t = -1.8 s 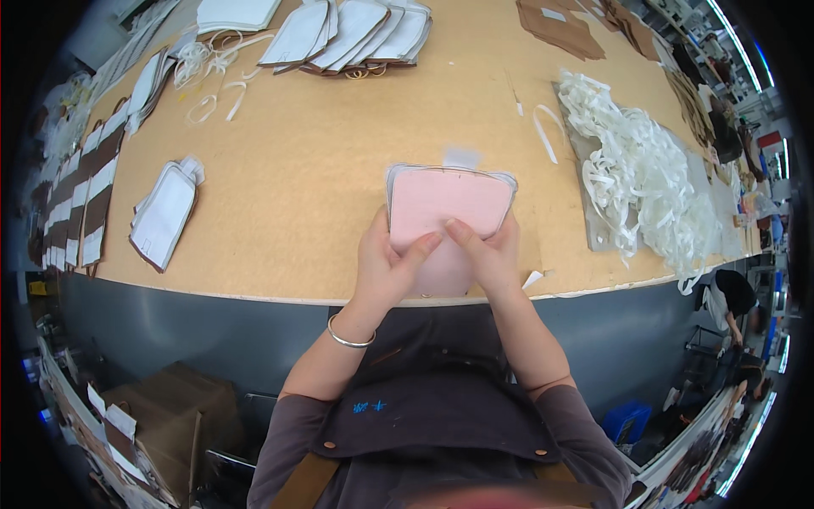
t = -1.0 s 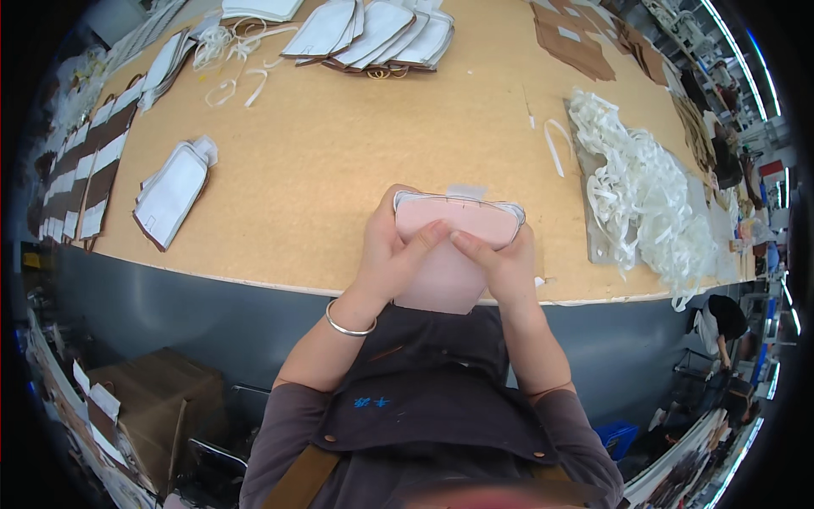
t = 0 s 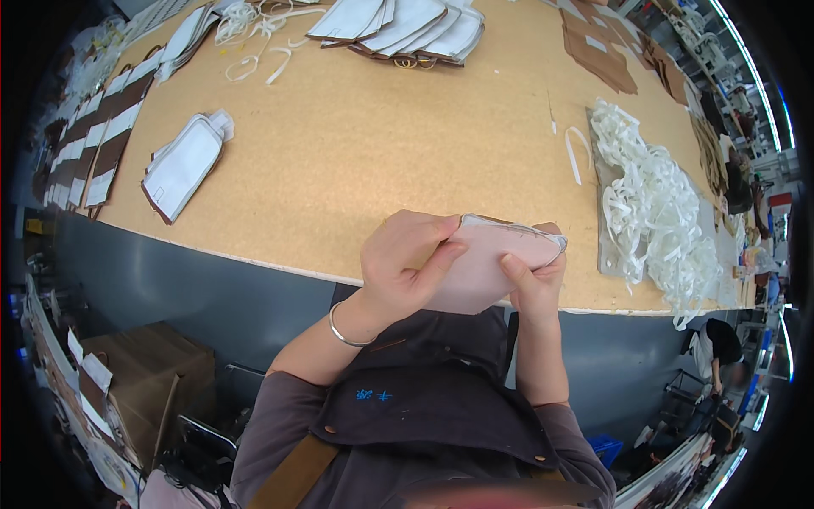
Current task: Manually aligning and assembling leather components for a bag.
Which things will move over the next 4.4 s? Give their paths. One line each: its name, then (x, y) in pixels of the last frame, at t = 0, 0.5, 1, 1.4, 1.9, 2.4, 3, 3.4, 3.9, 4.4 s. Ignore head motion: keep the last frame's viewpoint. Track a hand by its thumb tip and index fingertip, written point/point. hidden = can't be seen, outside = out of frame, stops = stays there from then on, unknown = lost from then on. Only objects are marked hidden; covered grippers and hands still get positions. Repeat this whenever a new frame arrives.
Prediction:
pink rounded template card: (481, 265) (475, 267) (476, 278) (468, 289) (472, 286) (478, 271) hidden hidden hidden hidden
brown leather panel with white backing: (481, 258) (475, 261) (476, 270) (468, 279) (472, 277) (479, 263) (504, 245) (507, 262) stops
left hand: (458, 244)/(451, 222) (457, 245)/(457, 216) (446, 266)/(446, 249) (438, 278)/(442, 266) (450, 271)/(463, 257) (464, 277)/(460, 235) (496, 256)/(498, 216) (494, 269)/(505, 247) (483, 269)/(489, 255) (474, 267)/(489, 252)
right hand: (502, 257)/(522, 238) (502, 255)/(520, 235) (496, 270)/(514, 245) (490, 282)/(507, 255) (495, 273)/(512, 249) (490, 265)/(517, 231) (555, 252)/(550, 231) (537, 265)/(535, 258) (525, 256)/(527, 257) (518, 249)/(519, 252)

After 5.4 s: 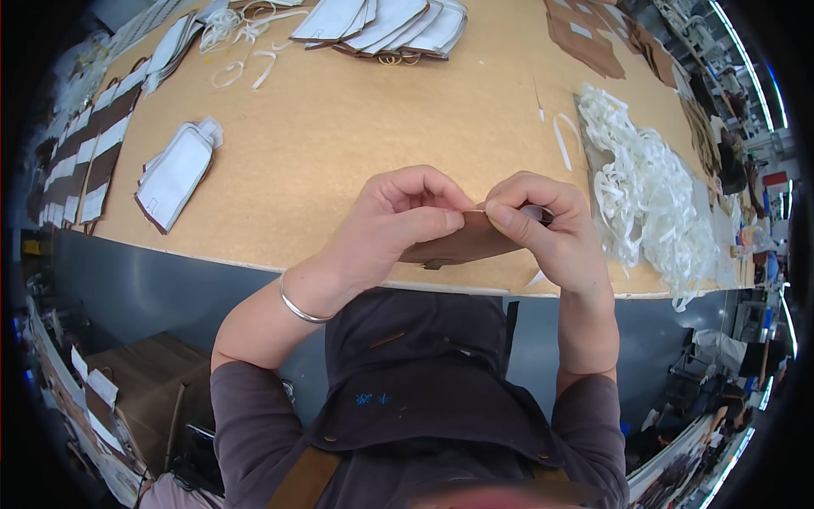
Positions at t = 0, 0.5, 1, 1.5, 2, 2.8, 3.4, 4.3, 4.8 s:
pink rounded template card: hidden hidden hidden hidden hidden (457, 265) (453, 261) (466, 264) (475, 275)
brown leather panel with white backing: (466, 239) (466, 239) (465, 244) (452, 242) (449, 238) (457, 264) (453, 261) (465, 261) (436, 258)
left hand: (453, 223)/(462, 209) (451, 223)/(456, 217) (447, 227)/(444, 221) (443, 217)/(444, 212) (447, 206)/(448, 201) (438, 224)/(430, 180) (433, 226)/(423, 185) (443, 233)/(449, 210) (408, 214)/(412, 203)
right hand: (491, 213)/(493, 219) (484, 214)/(486, 217) (477, 216)/(482, 220) (469, 217)/(474, 217) (469, 219)/(477, 215) (487, 225)/(489, 194) (498, 221)/(492, 212) (491, 235)/(500, 223) (522, 236)/(524, 224)

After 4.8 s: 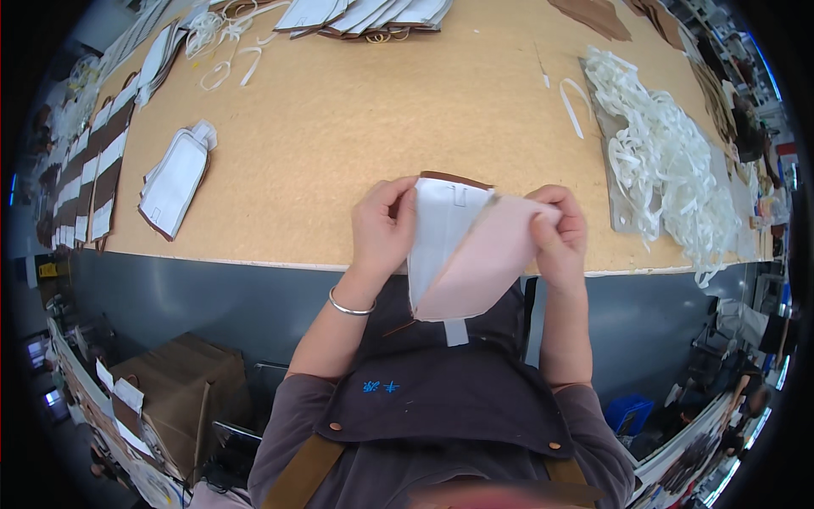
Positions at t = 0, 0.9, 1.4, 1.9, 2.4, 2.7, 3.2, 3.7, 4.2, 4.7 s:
pink rounded template card: (486, 257) (540, 232) (555, 216) stops
brown leather panel with white backing: (445, 239) (423, 217) (423, 225) (429, 224) (431, 223) (432, 223) (425, 221) (423, 225) (376, 55) (335, 0)
left hand: (412, 195)/(416, 183) (384, 188)/(374, 166) (430, 226)/(439, 193) (436, 227)/(441, 193) (437, 227)/(442, 194) (430, 216)/(437, 182) (420, 208)/(435, 181) (390, 192)/(389, 165) (316, 78)/(318, 41) (414, 65)/(408, 34)
right hand: (534, 212)/(535, 199) (551, 189)/(556, 172) (456, 188)/(448, 165) (457, 180)/(453, 161) (458, 181)/(449, 151) (468, 193)/(464, 179) (467, 199)/(457, 186) (486, 216)/(483, 199) (590, 218)/(592, 214) (581, 209)/(584, 208)

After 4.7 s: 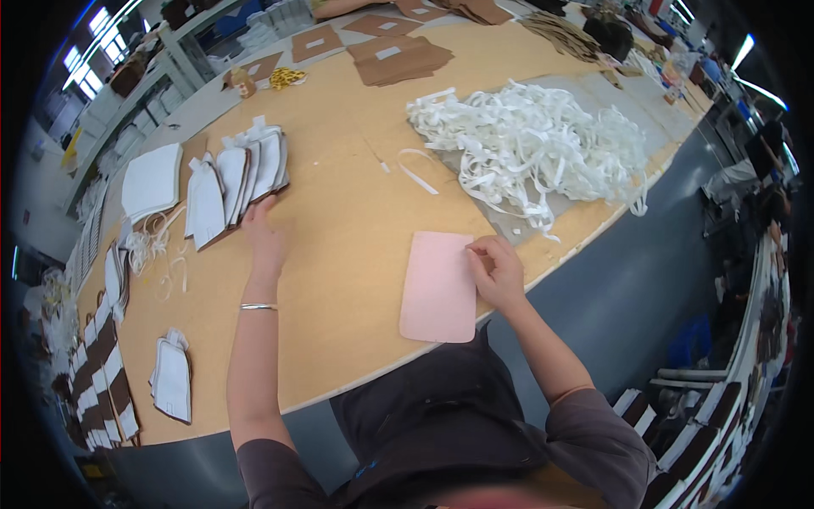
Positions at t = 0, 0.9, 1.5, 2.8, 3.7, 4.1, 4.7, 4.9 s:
white tape strip: hidden (546, 204) (496, 212) (523, 241) (392, 309) (407, 306) (520, 335) (469, 363)
left hand: (289, 223)/(272, 200) (547, 215)/(541, 209) (464, 262)/(466, 263) (471, 304)/(452, 306) (385, 331)/(378, 328) (403, 330)/(396, 327) (388, 329)/(392, 317) (395, 326)/(399, 301)
right hand: (474, 253)/(476, 250) (563, 221)/(583, 193) (526, 173)/(534, 142) (560, 179)/(577, 153) (409, 336)/(399, 322) (427, 330)/(417, 325) (608, 257)/(598, 258) (475, 287)/(470, 290)

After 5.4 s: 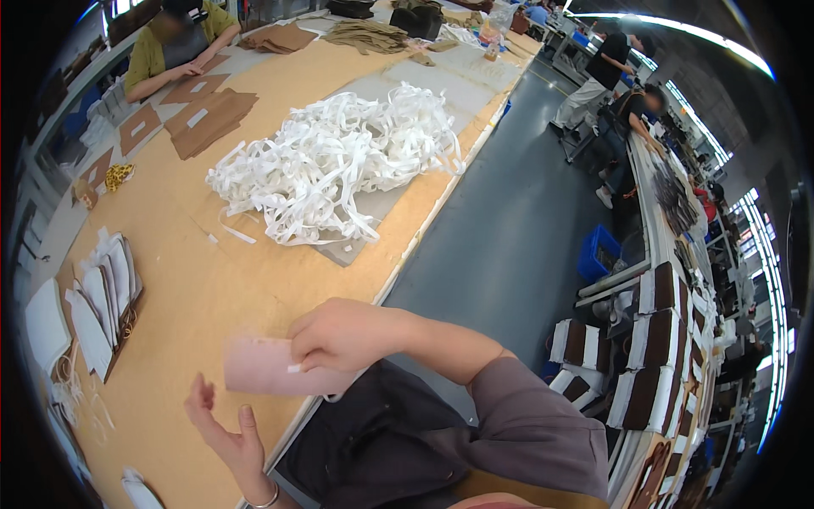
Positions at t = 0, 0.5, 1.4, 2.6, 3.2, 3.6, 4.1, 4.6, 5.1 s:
pink rounded template card: (287, 365) (246, 387) (201, 470) (201, 474) (206, 442) (242, 402) (248, 397) (251, 397) (207, 431)
white tape strip: (331, 397) (313, 442) (295, 429) (295, 432) (266, 366) (278, 358) (279, 361) (281, 362) (287, 336)
left hand: (249, 402)/(210, 379) (240, 408)/(216, 401) (253, 413)/(230, 407) (257, 410)/(235, 410) (260, 419)/(246, 424) (254, 423)/(239, 430) (253, 426)/(236, 433) (254, 425)/(237, 434) (292, 371)/(283, 343)
right hand: (309, 369)/(309, 362) (274, 363)/(256, 368) (244, 402)/(249, 398) (244, 404)/(247, 399) (276, 332)/(291, 329) (302, 313)/(314, 312) (306, 316)/(315, 317) (305, 321)/(317, 316) (298, 321)/(310, 323)

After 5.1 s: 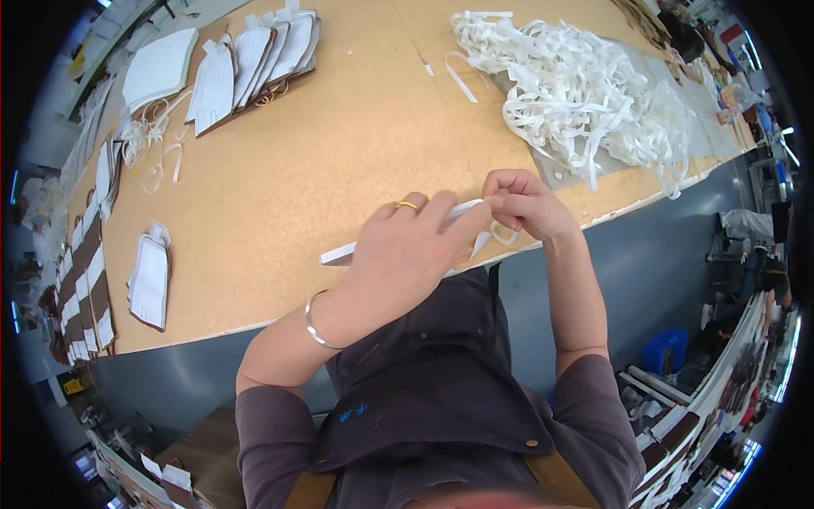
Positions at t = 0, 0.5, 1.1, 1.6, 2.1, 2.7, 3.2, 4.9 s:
pink rounded template card: (350, 256) (385, 244) (351, 254) (327, 269) (354, 270) (353, 274) (282, 279) (279, 279)
white tape strip: (468, 206) (415, 217) (357, 233) (341, 251) (373, 245) (363, 252) (316, 251) (280, 260)
left hand: (446, 241)/(469, 211) (357, 236)/(331, 214) (310, 257)/(269, 245) (309, 258)/(300, 259) (337, 261)/(347, 247) (348, 265)/(345, 249) (263, 272)/(257, 263) (238, 295)/(215, 273)
right hand: (487, 200)/(495, 210) (485, 214)/(491, 227) (428, 219)/(440, 234) (389, 236)/(399, 252) (378, 235)/(389, 249) (381, 248)/(391, 262) (387, 248)/(394, 263) (328, 282)/(324, 257)

